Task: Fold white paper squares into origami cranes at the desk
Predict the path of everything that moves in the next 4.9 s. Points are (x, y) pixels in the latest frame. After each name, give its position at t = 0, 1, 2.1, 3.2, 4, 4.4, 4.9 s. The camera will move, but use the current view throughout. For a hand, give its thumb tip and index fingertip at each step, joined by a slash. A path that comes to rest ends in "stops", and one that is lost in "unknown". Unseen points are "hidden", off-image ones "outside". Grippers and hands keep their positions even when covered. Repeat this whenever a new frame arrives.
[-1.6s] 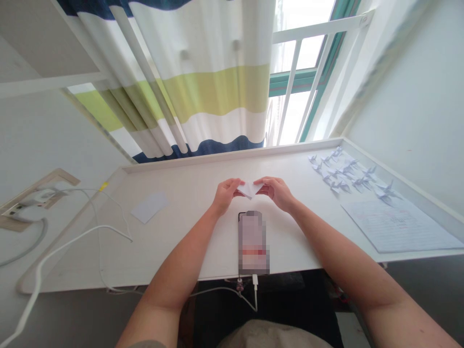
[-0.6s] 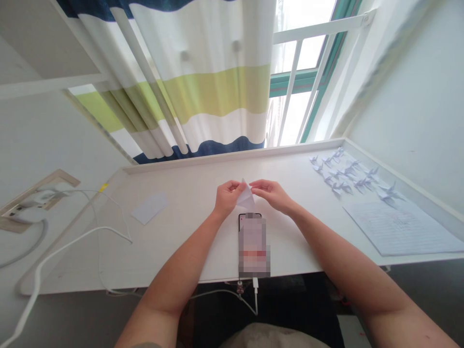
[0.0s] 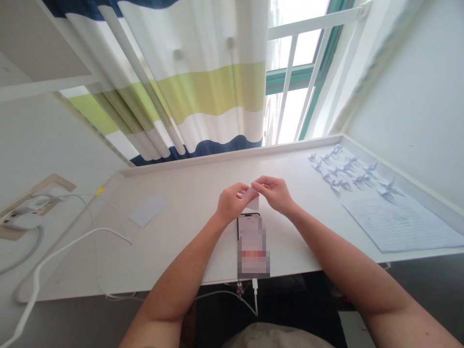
white origami paper square: (252, 198) (254, 197) (253, 191) (247, 187) (243, 182) stops
left hand: (257, 193)/(250, 194) (256, 192)/(253, 197) (255, 192)/(252, 197) (246, 184)/(242, 200) (243, 181)/(241, 199) (240, 179)/(240, 194) (238, 177)/(237, 193)
right hand: (251, 184)/(252, 189) (256, 179)/(256, 186) (257, 178)/(257, 189) (249, 185)/(256, 197) (250, 185)/(253, 196) (248, 187)/(254, 199) (248, 188)/(261, 202)

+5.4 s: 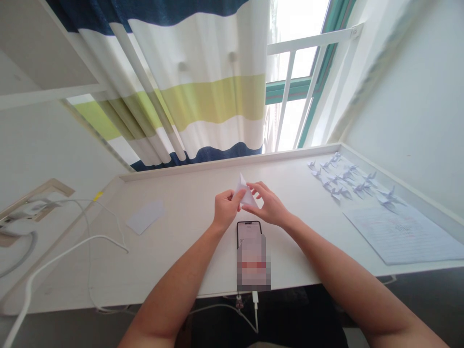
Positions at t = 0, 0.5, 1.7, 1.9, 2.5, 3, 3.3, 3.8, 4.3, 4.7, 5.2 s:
white origami paper square: (246, 193) (249, 187) (251, 212) (250, 210) (252, 197) (260, 212) (247, 193) (248, 186) (246, 188) (241, 188) (248, 190)
left hand: (246, 188)/(238, 206) (244, 189)/(237, 203) (246, 193)/(245, 192) (244, 191)/(244, 188) (253, 196)/(249, 203) (262, 210)/(252, 216) (249, 192)/(244, 201) (246, 189)/(248, 198) (245, 190)/(241, 201) (245, 192)/(243, 191) (243, 195)/(243, 193)
right hand: (242, 206)/(244, 187) (257, 185)/(259, 193) (250, 199)/(253, 204) (247, 200)/(251, 206) (252, 191)/(253, 198) (259, 191)/(265, 201) (250, 195)/(257, 209) (255, 189)/(264, 209) (247, 201)/(247, 189) (250, 197)/(247, 192) (255, 191)/(258, 190)

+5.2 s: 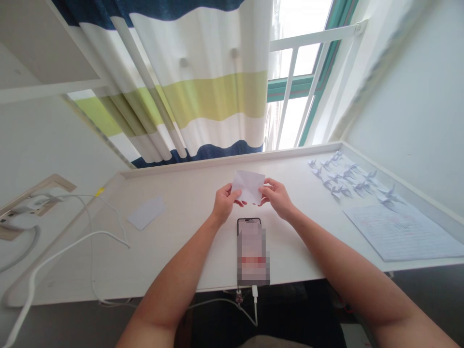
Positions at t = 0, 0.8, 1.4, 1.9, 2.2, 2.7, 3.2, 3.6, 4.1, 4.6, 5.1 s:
left hand: (243, 191)/(243, 190) (242, 188)/(240, 187) (240, 186)/(239, 184) (246, 189)/(244, 181) (246, 189)/(241, 182) (248, 190)/(243, 183) (246, 189)/(239, 183) (248, 190)/(241, 185) (247, 191)/(241, 182) (248, 191)/(241, 179) (245, 186)/(243, 184)
right hand: (256, 188)/(259, 187) (257, 186)/(259, 185) (262, 181)/(258, 181) (259, 184)/(260, 179) (259, 182)/(260, 177) (255, 186)/(254, 180) (254, 188)/(253, 180) (253, 189)/(253, 181) (262, 180)/(260, 176) (255, 188)/(253, 182) (258, 184)/(258, 173)

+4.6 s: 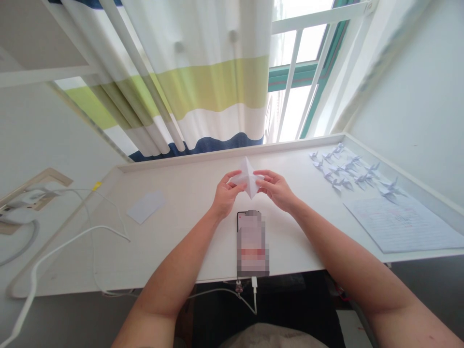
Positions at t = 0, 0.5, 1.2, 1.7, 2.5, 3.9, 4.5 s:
right hand: (254, 181)/(252, 175) (258, 177)/(258, 165) (257, 177)/(255, 171) (261, 175)/(256, 170) (257, 176)/(258, 174) stops

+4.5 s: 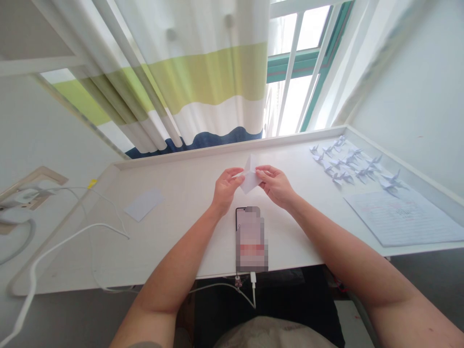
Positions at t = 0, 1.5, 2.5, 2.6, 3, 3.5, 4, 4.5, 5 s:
right hand: (256, 170)/(256, 171) (251, 177)/(250, 173) (252, 175)/(249, 171) (251, 176)/(250, 172) (251, 175)/(252, 172) (249, 176)/(249, 174) (249, 177)/(248, 177) stops

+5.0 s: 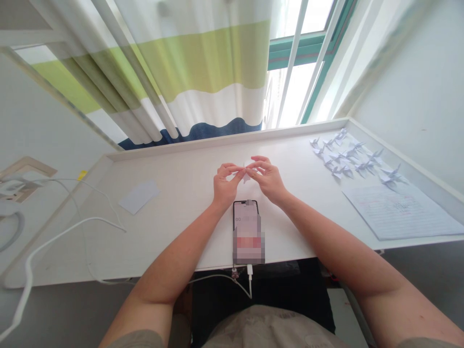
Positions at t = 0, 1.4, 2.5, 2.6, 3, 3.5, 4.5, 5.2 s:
left hand: (246, 169)/(243, 170) (244, 169)/(242, 171) (246, 171)/(240, 169) (247, 171)/(240, 170) (251, 175)/(246, 178) (256, 180)/(251, 185) (258, 179)/(245, 191) (252, 176)/(246, 187)
right hand: (244, 169)/(245, 170) (241, 173)/(242, 176) (243, 171)/(246, 171) (243, 172)/(244, 172) (244, 170)/(248, 174) (247, 169)/(250, 178) (246, 169)/(249, 176) (248, 168)/(257, 183)

